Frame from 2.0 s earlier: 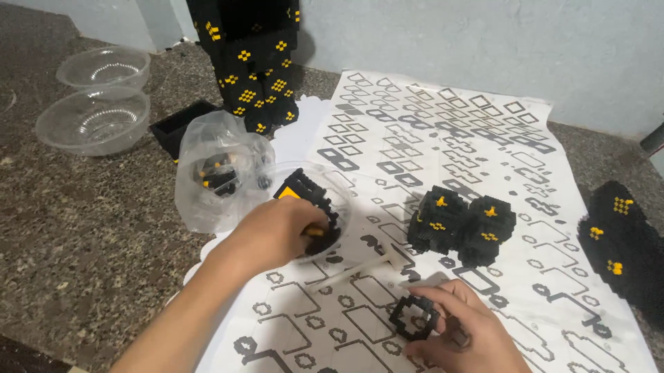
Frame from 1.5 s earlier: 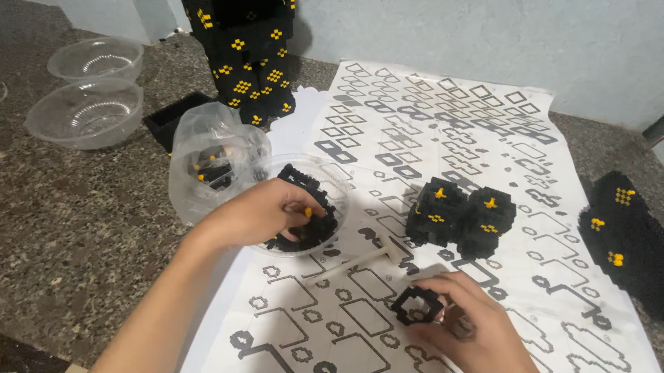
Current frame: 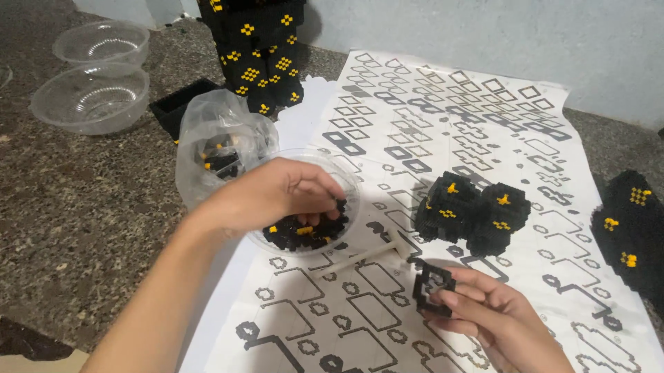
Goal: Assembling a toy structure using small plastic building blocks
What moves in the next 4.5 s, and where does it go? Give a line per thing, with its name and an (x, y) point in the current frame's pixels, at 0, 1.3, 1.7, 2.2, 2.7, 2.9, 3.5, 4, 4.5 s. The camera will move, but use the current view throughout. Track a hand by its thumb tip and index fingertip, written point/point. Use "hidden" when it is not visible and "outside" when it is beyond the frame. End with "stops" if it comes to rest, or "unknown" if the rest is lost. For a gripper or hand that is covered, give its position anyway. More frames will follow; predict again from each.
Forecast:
black square brick frame: (434, 288) (449, 272) (451, 271) (452, 280) (453, 276) (455, 273) (452, 273) (450, 276) (451, 281)
left hand: (320, 207)/(345, 199) (424, 291)/(427, 275) (421, 288)/(422, 263) (418, 289)/(420, 259) (420, 289)/(419, 275) (419, 285)/(418, 273) stops
right hand: (450, 299)/(438, 275) (470, 278)/(437, 266) (466, 283)/(444, 264) (466, 297)/(448, 273) (466, 296)/(450, 271) (465, 290)/(453, 269) (462, 295)/(452, 275) (458, 296)/(448, 278) (454, 303)/(446, 273)

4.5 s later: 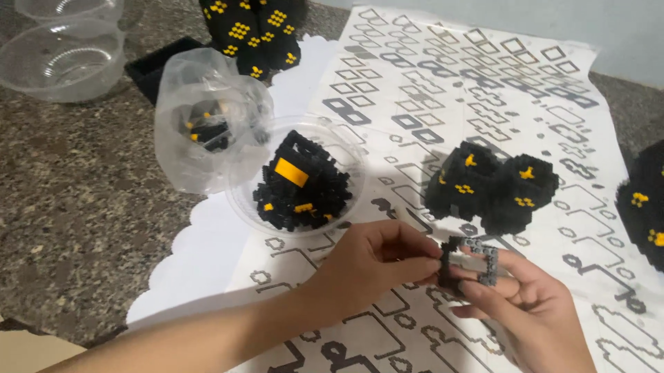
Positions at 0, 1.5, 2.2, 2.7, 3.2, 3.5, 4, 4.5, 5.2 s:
black square brick frame: (469, 264) (474, 266) (472, 271) (468, 274) (470, 274) (457, 276) (442, 274) (434, 274) (432, 271)
small white plastic hammer: (402, 217) (402, 217) (402, 217) (402, 217) (402, 217) (418, 238) (453, 283) (447, 297) (446, 292)
left hand: (433, 268)/(434, 255) (436, 271)/(440, 254) (437, 271)/(439, 261) (433, 273)/(432, 262) (445, 281)/(437, 252) (414, 254)/(420, 216) (440, 279)/(455, 273) (420, 305)/(456, 291) (420, 296)/(453, 278)
right hand: (469, 286)/(461, 254) (471, 288)/(465, 253) (464, 291)/(457, 265) (457, 302)/(449, 271) (466, 297)/(454, 239) (462, 275)/(449, 249) (460, 295)/(443, 245) (460, 292)/(443, 255) (464, 293)/(442, 254)

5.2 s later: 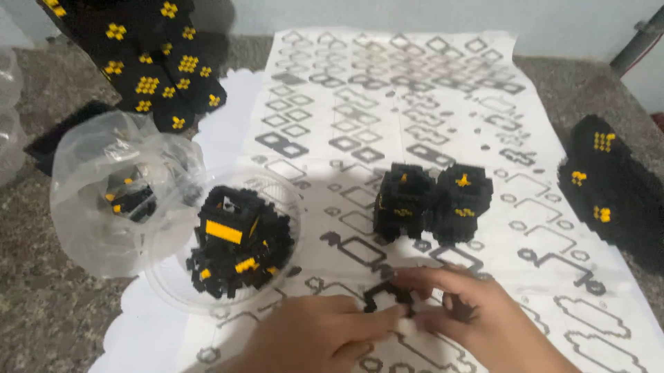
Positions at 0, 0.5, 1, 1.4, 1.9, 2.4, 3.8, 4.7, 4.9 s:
black square brick frame: (388, 300) (387, 301) (387, 303) (386, 300) (390, 309) (394, 308) (387, 329) (390, 340) (388, 339)
small white plastic hammer: (400, 326) (395, 324) (402, 337) (405, 329) (402, 319) (355, 257) (328, 275) stops
left hand: (372, 340)/(401, 314) (384, 326)/(399, 321) (388, 342)/(409, 324) (379, 333)/(407, 310) (367, 333)/(396, 305) (371, 332)/(391, 284) (341, 338)/(353, 318) (337, 358)/(351, 338) (336, 351)/(351, 328)
right hand: (422, 318)/(395, 280) (416, 320)/(395, 281) (411, 315)/(395, 281) (419, 311)/(396, 278) (425, 322)/(397, 279) (425, 321)/(407, 262) (419, 342)/(409, 307) (428, 342)/(423, 313) (427, 342)/(420, 319)

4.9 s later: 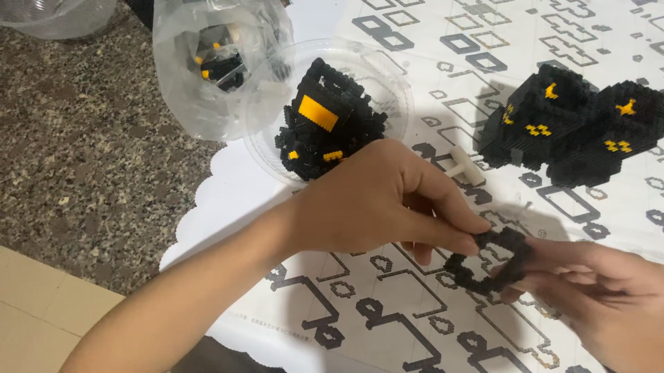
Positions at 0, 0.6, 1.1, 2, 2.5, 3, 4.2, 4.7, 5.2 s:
black square brick frame: (488, 261) (500, 246) (461, 238) (458, 243) stops
left hand: (469, 251)/(483, 234) (457, 270)/(509, 202) (405, 79)/(412, 84) (367, 85)/(363, 97) (341, 144)/(356, 151) (343, 144)/(360, 148) (351, 106)/(354, 97) (306, 128)/(322, 120) (315, 134)/(326, 147)
right hand: (520, 276)/(518, 253) (529, 272)/(531, 233) (497, 259)/(480, 218) (508, 250)/(487, 225) (505, 250)/(491, 242) (503, 252)/(490, 223) (495, 256)/(483, 236) (493, 254)/(479, 228) (494, 255)/(482, 226)

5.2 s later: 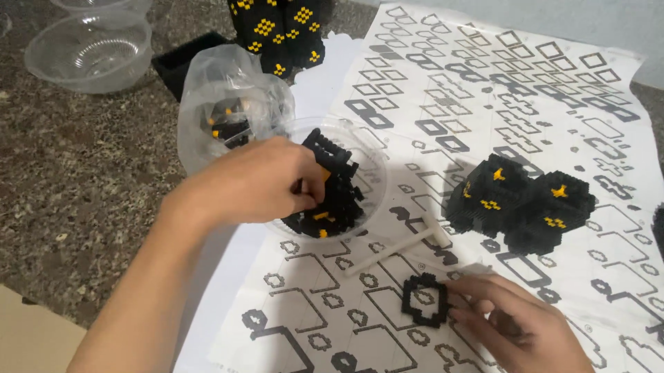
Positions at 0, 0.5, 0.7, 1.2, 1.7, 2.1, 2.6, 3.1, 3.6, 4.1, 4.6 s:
black square brick frame: (425, 300) (425, 300) (425, 300) (425, 300) (425, 308) (396, 311) (386, 312) (378, 331) stops
black brick box with yellow panel: (329, 161) (329, 161) (329, 161) (329, 161) (329, 161) (326, 161) (323, 161) (329, 164) (335, 167) (341, 170) (341, 170)
tiny black brick: hidden hidden hidden hidden hidden hidden hidden (433, 303) (444, 318) (455, 306) (466, 322)
left hand: (305, 200)/(314, 211) (423, 261)/(434, 269) (433, 305)/(443, 311) (437, 301)/(440, 299) (436, 281)/(443, 266) (346, 173)/(341, 170) (331, 174)/(335, 182) (347, 165)/(366, 176) (395, 188)/(400, 205) (453, 297)/(458, 291) (457, 326)/(466, 316)
right hand: (458, 318)/(447, 290) (470, 310)/(461, 288) (459, 333)/(448, 277) (475, 354)/(453, 309) (461, 339)/(448, 298) (422, 356)/(413, 310) (428, 366)/(409, 315) (439, 339)/(435, 304) (452, 350)/(446, 318) (461, 315)/(459, 304) (472, 326)/(475, 270)

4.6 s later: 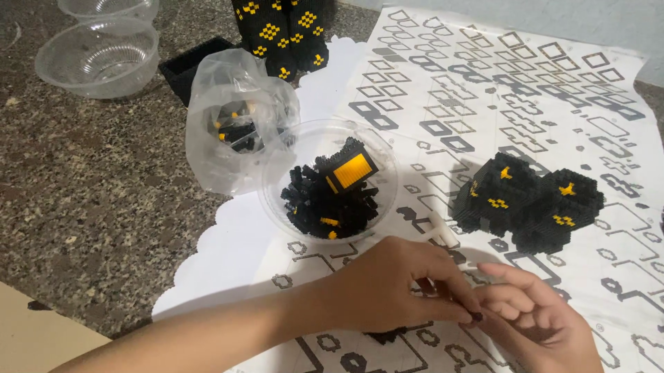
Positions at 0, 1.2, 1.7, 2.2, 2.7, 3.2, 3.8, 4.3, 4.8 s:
small white plastic hammer: (437, 232) (437, 232) (437, 232) (437, 232) (437, 232) (437, 232) (460, 265) (480, 294) (476, 274)
tiny black brick: (476, 317) (470, 302) (469, 306) (467, 308) (465, 309) (468, 311) (466, 302) (464, 298) (461, 295)
left hand: (469, 320)/(478, 309) (466, 292)/(476, 279) (469, 294)/(478, 284) (471, 296)/(474, 286) (468, 296)/(474, 291) (471, 301)/(479, 291) (385, 266)/(426, 246) (449, 297)/(469, 292) (446, 285)/(472, 268)
right hand: (482, 322)/(484, 266) (480, 314)/(485, 277) (478, 315)/(482, 278) (472, 316)/(481, 281) (471, 316)/(479, 279) (470, 326)/(481, 278) (467, 319)/(476, 305) (480, 305)/(487, 295) (476, 305)/(484, 299)

